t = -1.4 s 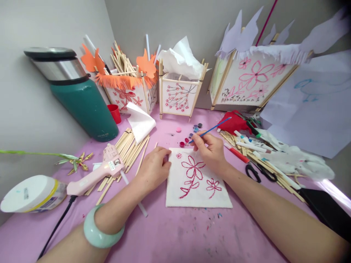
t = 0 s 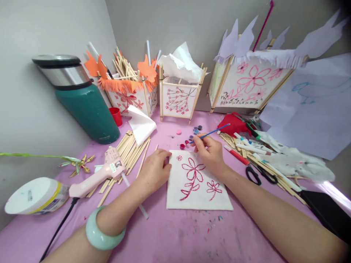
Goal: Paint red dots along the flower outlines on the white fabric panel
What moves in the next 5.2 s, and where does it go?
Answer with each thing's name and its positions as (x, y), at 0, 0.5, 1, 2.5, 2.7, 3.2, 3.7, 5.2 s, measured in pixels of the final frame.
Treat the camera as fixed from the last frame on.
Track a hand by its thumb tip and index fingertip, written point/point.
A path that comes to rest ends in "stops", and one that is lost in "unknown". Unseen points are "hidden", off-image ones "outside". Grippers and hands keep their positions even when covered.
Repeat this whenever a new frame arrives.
thin blue paintbrush: (211, 133) (223, 129) (234, 140) (212, 140) (212, 140) (211, 140) (211, 140) (208, 142)
right hand: (195, 139)/(193, 141) (212, 130)/(209, 137) (224, 141)/(221, 150) (198, 148)/(197, 153) (198, 148)/(197, 153) (198, 148)/(197, 153) (198, 148)/(197, 154) (197, 149)/(198, 157)

